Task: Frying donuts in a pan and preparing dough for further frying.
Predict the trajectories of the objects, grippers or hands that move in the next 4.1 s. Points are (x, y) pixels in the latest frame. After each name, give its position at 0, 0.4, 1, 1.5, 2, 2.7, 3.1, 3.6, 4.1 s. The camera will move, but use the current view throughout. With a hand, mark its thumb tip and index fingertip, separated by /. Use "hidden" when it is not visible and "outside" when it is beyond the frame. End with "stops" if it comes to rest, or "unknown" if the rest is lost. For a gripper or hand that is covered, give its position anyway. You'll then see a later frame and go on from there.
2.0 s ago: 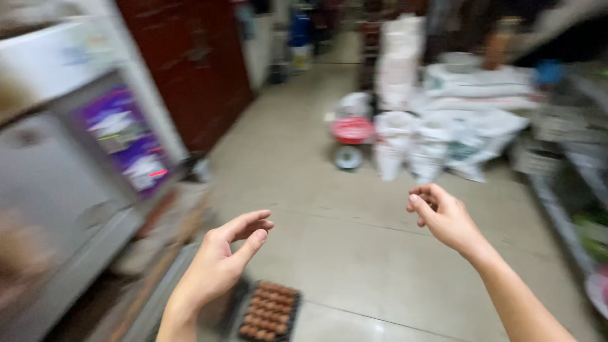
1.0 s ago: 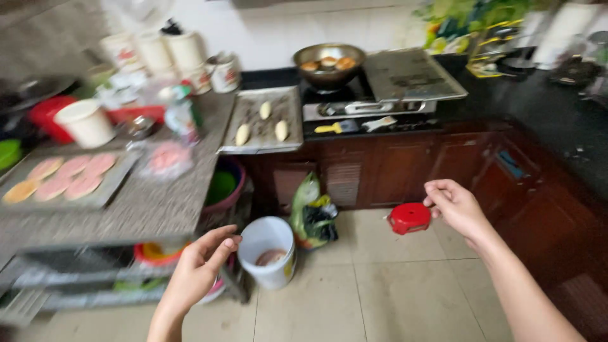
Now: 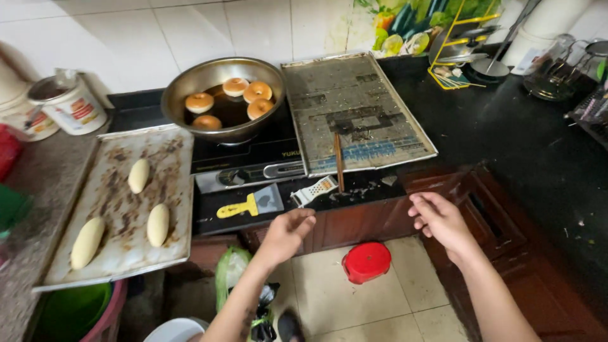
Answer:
wooden chopstick: (337, 162) (350, 189) (248, 132) (38, 138) (48, 153) (52, 150) (67, 147) (83, 148) (86, 148)
wooden chopstick: (340, 162) (353, 189) (251, 130) (182, 108) (209, 117) (200, 117) (184, 122) (170, 126) (175, 127)
golden fried donut: (206, 123) (206, 123) (206, 123) (206, 123) (206, 123) (117, 172) (120, 175) (135, 172) (146, 167)
golden fried donut: (260, 109) (260, 109) (260, 109) (260, 109) (174, 138) (171, 136) (159, 140) stops
left hand: (313, 222)/(315, 217) (358, 217)/(368, 224) (258, 162)/(271, 167) (26, 183)/(23, 175) (21, 185)/(21, 175) (33, 161)/(23, 167) (49, 153)/(43, 159) (59, 153)/(61, 155) (65, 156)/(66, 154)
right hand: (417, 198)/(413, 197) (417, 191)/(409, 191) (256, 152)/(248, 149) (202, 106)/(197, 108) (215, 95)/(218, 101) (203, 96)/(206, 102) (185, 96)/(198, 103) (168, 99)/(181, 106) (178, 104)/(188, 110)

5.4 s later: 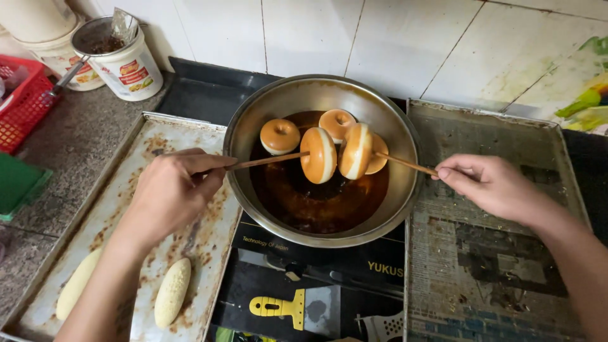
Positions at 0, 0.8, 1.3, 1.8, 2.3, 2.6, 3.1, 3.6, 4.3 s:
wooden chopstick: (264, 161) (257, 168) (245, 170) (239, 171) (225, 146) (233, 154) (230, 149) (228, 153) (232, 160)
wooden chopstick: (405, 163) (378, 170) (373, 164) (370, 163) (371, 139) (367, 146) (364, 131) (358, 133) (358, 145)
golden fried donut: (318, 155) (306, 159) (296, 161) (288, 162) (282, 124) (282, 132) (278, 130) (274, 134) (275, 142)
golden fried donut: (355, 151) (332, 164) (329, 158) (325, 156) (324, 130) (318, 137) (319, 123) (314, 124) (313, 138)
left hand: (218, 172)/(231, 163) (209, 186)/(222, 171) (198, 190)/(213, 177) (193, 191)/(208, 175) (179, 172)/(191, 155) (197, 181)/(205, 167) (190, 182)/(199, 161) (192, 174)/(205, 159) (204, 187)/(211, 170)
right hand: (446, 179)/(435, 178) (410, 181)/(402, 177) (407, 175)/(400, 172) (401, 173)/(395, 172) (412, 150)/(402, 146) (399, 155)/(390, 152) (400, 142)/(393, 141) (392, 143)/(384, 141) (385, 152)/(377, 149)

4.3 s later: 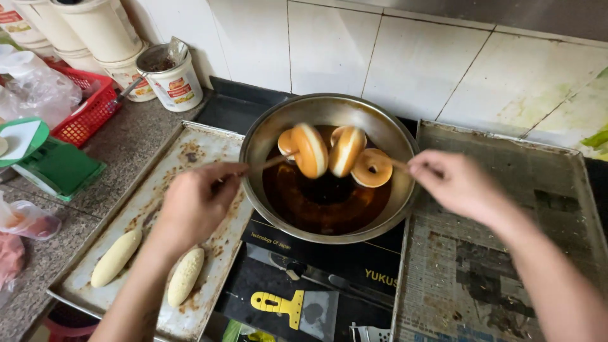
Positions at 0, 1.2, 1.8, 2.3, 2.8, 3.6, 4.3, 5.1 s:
wooden chopstick: (266, 164) (266, 178) (294, 175) (379, 196) (393, 167) (399, 166) (313, 153) (292, 157)
wooden chopstick: (391, 162) (367, 158) (395, 165) (489, 212) (488, 208) hidden hidden (438, 191)
golden fried donut: (310, 151) (311, 162) (370, 147) (446, 176) (440, 163) (501, 169) stops
golden fried donut: (346, 151) (342, 151) (394, 148) (524, 192) (533, 188) (514, 191) (574, 180) (574, 180)
golden fried donut: (287, 143) (287, 143) (287, 143) (287, 143) (287, 143) (287, 143) (287, 143) (332, 158)
golden fried donut: (371, 168) (371, 168) (371, 168) (371, 168) (371, 168) (371, 168) (371, 168) (422, 183)
left hand: (238, 187)/(246, 171) (238, 203)/(245, 186) (264, 214)/(272, 187) (364, 232)/(372, 198) (384, 183)/(382, 183) (385, 176)/(378, 178) (287, 176)/(291, 155) (268, 159)/(264, 160)
right hand: (419, 172)/(411, 169) (393, 164)/(387, 163) (419, 179)/(408, 176) (513, 235)/(504, 232) (502, 222)/(494, 218) (485, 186)/(482, 192) (538, 177)/(535, 189) (476, 188)/(461, 186)

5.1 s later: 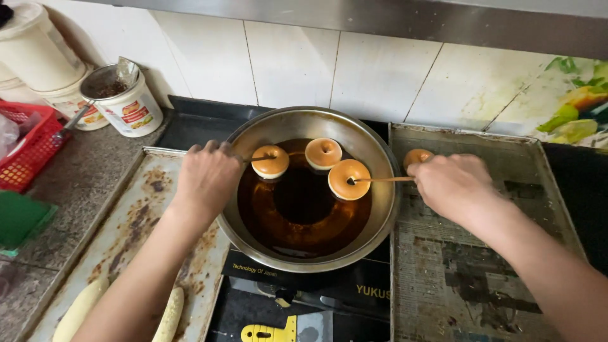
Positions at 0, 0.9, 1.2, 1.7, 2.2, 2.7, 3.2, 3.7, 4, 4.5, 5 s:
wooden chopstick: (251, 160) (271, 183) (274, 184) (292, 185) (288, 189) (274, 181) (272, 161) (276, 160) (271, 158) (269, 156) (275, 158)
wooden chopstick: (394, 179) (385, 185) (382, 188) (377, 191) (375, 192) (380, 184) (391, 167) (385, 172) stops
golden fried donut: (270, 161) (284, 186) (290, 185) (298, 183) (306, 191) (316, 180) (315, 156) stops
golden fried donut: (349, 179) (347, 184) (348, 188) (346, 191) (348, 194) (339, 184) (343, 158) stops
left hand: (226, 164)/(223, 166) (251, 174)/(251, 180) (250, 176)/(252, 183) (267, 177)/(267, 180) (264, 182)/(268, 186) (238, 186)/(251, 181) (225, 177)/(238, 162) (228, 175)/(243, 161) (223, 174)/(235, 158) (223, 170)/(233, 157) (229, 173)/(241, 166)
right hand: (427, 172)/(415, 171) (408, 185)/(414, 193) (407, 189)/(411, 198) (401, 191)/(406, 198) (395, 186)/(397, 195) (417, 185)/(409, 188) (430, 177)/(418, 176) (423, 185)/(413, 184) (431, 185)/(418, 183) (429, 185)/(416, 184) (426, 184)/(414, 183)

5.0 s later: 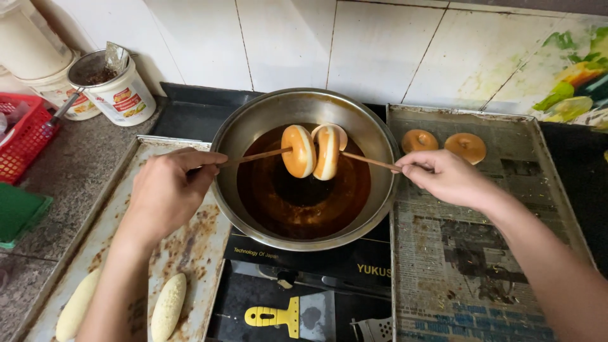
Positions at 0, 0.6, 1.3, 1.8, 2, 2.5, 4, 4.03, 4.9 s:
wooden chopstick: (257, 157) (260, 158) (251, 146) (255, 148) (262, 171) (255, 163) (207, 158) (209, 163) (323, 211)
wooden chopstick: (370, 161) (374, 161) (377, 141) (380, 130) (370, 159) (371, 147) (318, 119) (316, 125) (461, 172)
golden fried donut: (298, 151) (299, 152) (303, 127) (303, 132) (306, 163) (299, 149) (241, 133) (242, 140) (350, 192)
golden fried donut: (326, 153) (339, 156) (337, 134) (341, 122) (338, 156) (336, 143) (282, 113) (280, 121) (450, 153)
left hand: (210, 175)/(222, 167) (210, 177)/(222, 168) (206, 176)/(213, 159) (212, 176)/(225, 158) (227, 187)/(244, 173) (218, 188)/(233, 171) (177, 203)/(179, 182) (180, 206)/(183, 186) (304, 247)/(313, 216)
right hand: (408, 172)/(397, 171) (408, 171)/(398, 171) (416, 156)/(406, 149) (419, 145)/(408, 142) (399, 167)/(392, 167) (406, 156)/(393, 155) (349, 125)/(341, 125) (344, 131)/(337, 131) (487, 192)/(480, 190)

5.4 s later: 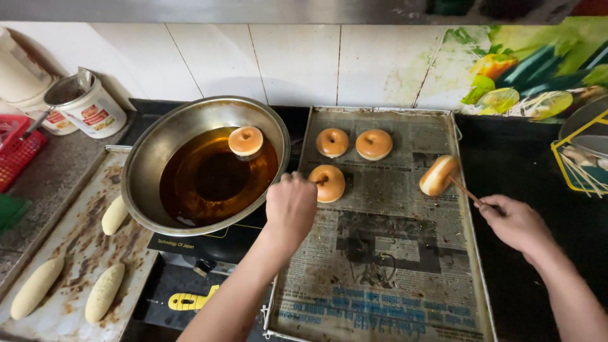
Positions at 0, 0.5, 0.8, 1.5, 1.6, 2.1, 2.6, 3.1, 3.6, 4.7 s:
wooden chopstick: (318, 181) (331, 185) (325, 177) (255, 156) (233, 153) (243, 167) (245, 173) (244, 189) (242, 197) (227, 178)
wooden chopstick: (465, 191) (451, 181) (454, 170) (464, 136) (434, 135) (325, 179) (332, 188) (306, 199) (295, 203) (301, 185)
golden fried donut: (327, 183) (340, 190) (346, 206) stops
golden fried donut: (439, 176) (434, 181) (442, 175) (428, 199) stops
golden fried donut: (245, 141) (245, 141) (245, 141) (245, 141) (245, 141) (245, 141) (268, 183) (254, 193) (250, 197) (267, 177)
left hand: (299, 196)/(297, 195) (307, 178)/(302, 191) (300, 187)/(301, 188) (218, 171)/(220, 164) (200, 166)/(202, 161) (215, 170)/(217, 172) (223, 168)/(228, 172) (223, 174)/(226, 180) (223, 177)/(226, 180) (189, 190)/(206, 180)
right hand: (485, 210)/(482, 206) (474, 188)/(474, 195) (481, 172)/(480, 179) (490, 149)/(491, 155) (467, 148)/(473, 151) (345, 186)/(346, 188) (354, 200)/(356, 202) (331, 218)/(334, 218) (321, 218)/(325, 221) (334, 205)/(332, 202)

